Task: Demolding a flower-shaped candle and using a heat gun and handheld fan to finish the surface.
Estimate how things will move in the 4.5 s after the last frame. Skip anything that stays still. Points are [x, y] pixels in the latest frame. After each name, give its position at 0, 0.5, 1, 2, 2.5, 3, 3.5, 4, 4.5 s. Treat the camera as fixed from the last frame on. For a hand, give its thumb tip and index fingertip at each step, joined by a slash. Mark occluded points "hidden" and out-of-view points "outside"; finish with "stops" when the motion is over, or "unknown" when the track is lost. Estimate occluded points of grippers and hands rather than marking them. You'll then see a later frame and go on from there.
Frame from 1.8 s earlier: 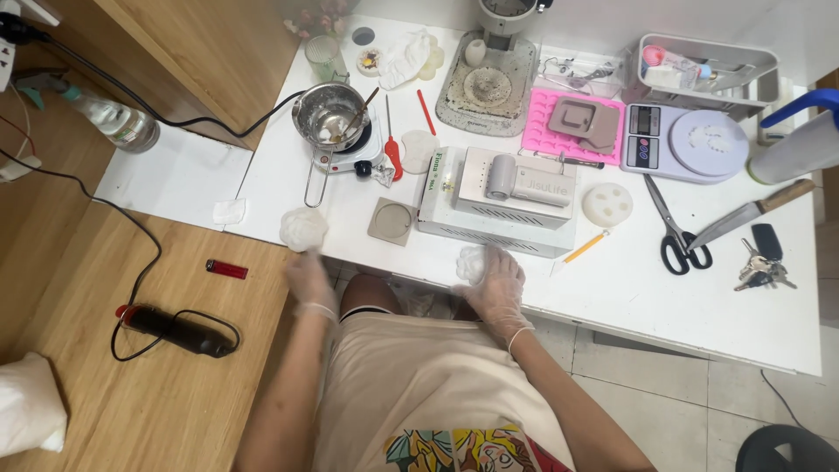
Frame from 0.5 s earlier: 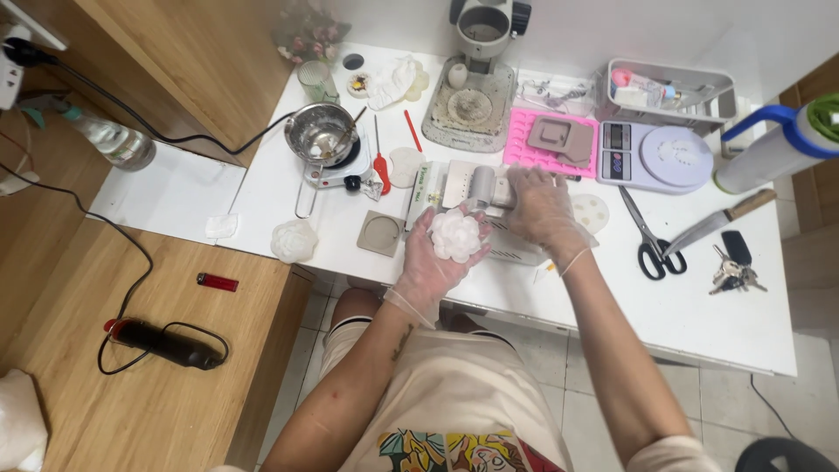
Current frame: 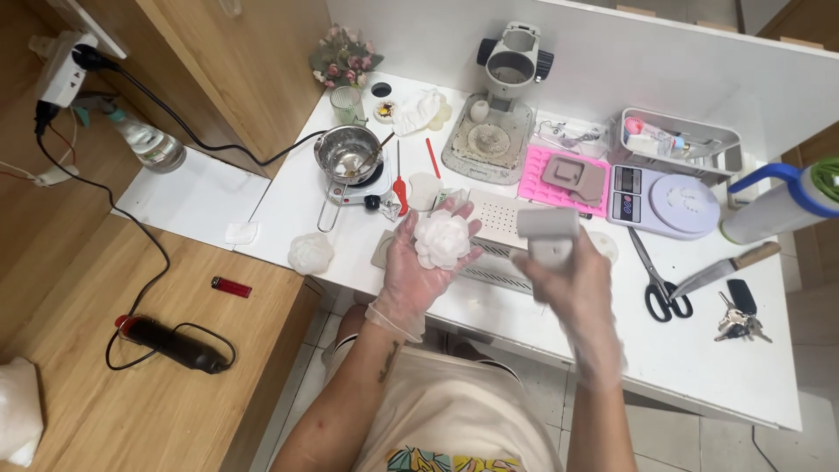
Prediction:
white flower-shaped candle: [442, 240] [456, 244] [462, 248] [470, 272] [484, 259] [481, 257] [481, 255] [511, 260] [597, 285]
grey handheld fan: [549, 239] [526, 264] [527, 257] [533, 268] [545, 267] [546, 264] [550, 256] [634, 284] [788, 335]
left hand: [409, 211]/[453, 199] [419, 208]/[477, 202] [425, 221]/[481, 219] [460, 238]/[480, 242] [438, 226]/[494, 231] [435, 223]/[495, 225] [474, 249]/[489, 230] [478, 229]/[522, 225] [530, 286]/[602, 224]
right hand: [514, 263]/[541, 233] [515, 288]/[528, 253] [517, 279]/[530, 247] [527, 298]/[543, 265] [531, 300]/[547, 262] [544, 287]/[556, 259] [544, 283]/[559, 254] [579, 302]/[612, 259] [657, 307]/[723, 266]

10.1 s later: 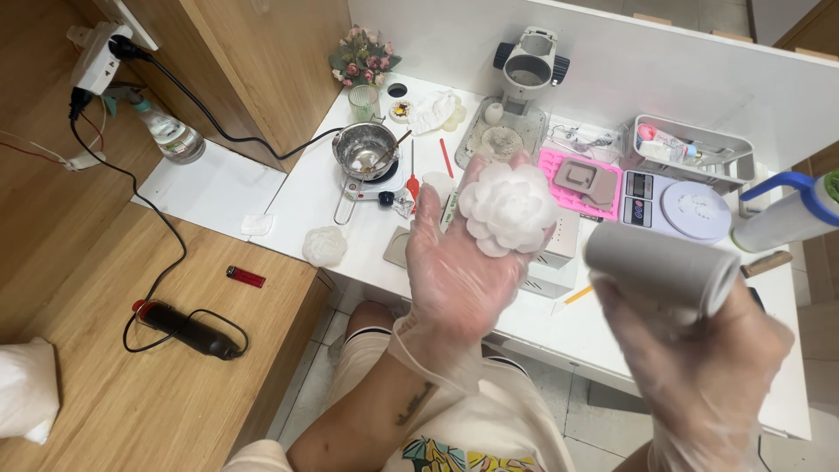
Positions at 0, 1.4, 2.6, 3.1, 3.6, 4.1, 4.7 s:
white flower-shaped candle: [507, 207] [482, 232] [460, 239] [458, 233] [486, 261] [488, 211] [435, 203]
grey handheld fan: [662, 282] [558, 254] [529, 257] [553, 249] [553, 245] [540, 196] [513, 195]
left hand: [423, 185]/[486, 151] [435, 193]/[499, 181] [432, 197]/[483, 189] [426, 191]/[480, 184] [468, 212]/[512, 217] [462, 170]/[512, 165] [398, 164]/[449, 149]
right hand: [600, 281]/[650, 241] [538, 282]/[558, 234] [523, 283]/[540, 248] [543, 273]/[558, 241] [545, 271]/[560, 239] [537, 231]/[551, 198] [508, 230]/[518, 190]

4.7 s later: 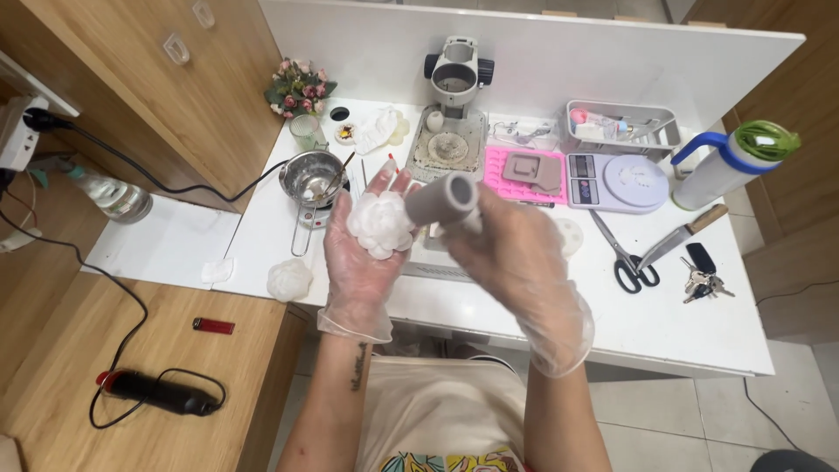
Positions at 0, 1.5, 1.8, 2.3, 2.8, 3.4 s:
white flower-shaped candle: [381, 223] [395, 205] [394, 206] [414, 238] [458, 224] [470, 218]
grey handheld fan: [446, 206] [432, 247] [433, 252] [507, 246] [543, 254] [609, 276]
left hand: [338, 190]/[386, 169] [347, 199]/[385, 196] [349, 198]/[390, 190] [378, 207]/[433, 198] [440, 186]/[479, 200] [472, 189]/[481, 200]
right hand: [446, 240]/[449, 200] [439, 263]/[433, 232] [449, 254]/[439, 227] [477, 261]/[492, 233] [516, 257]/[536, 247] [590, 279]/[624, 276]

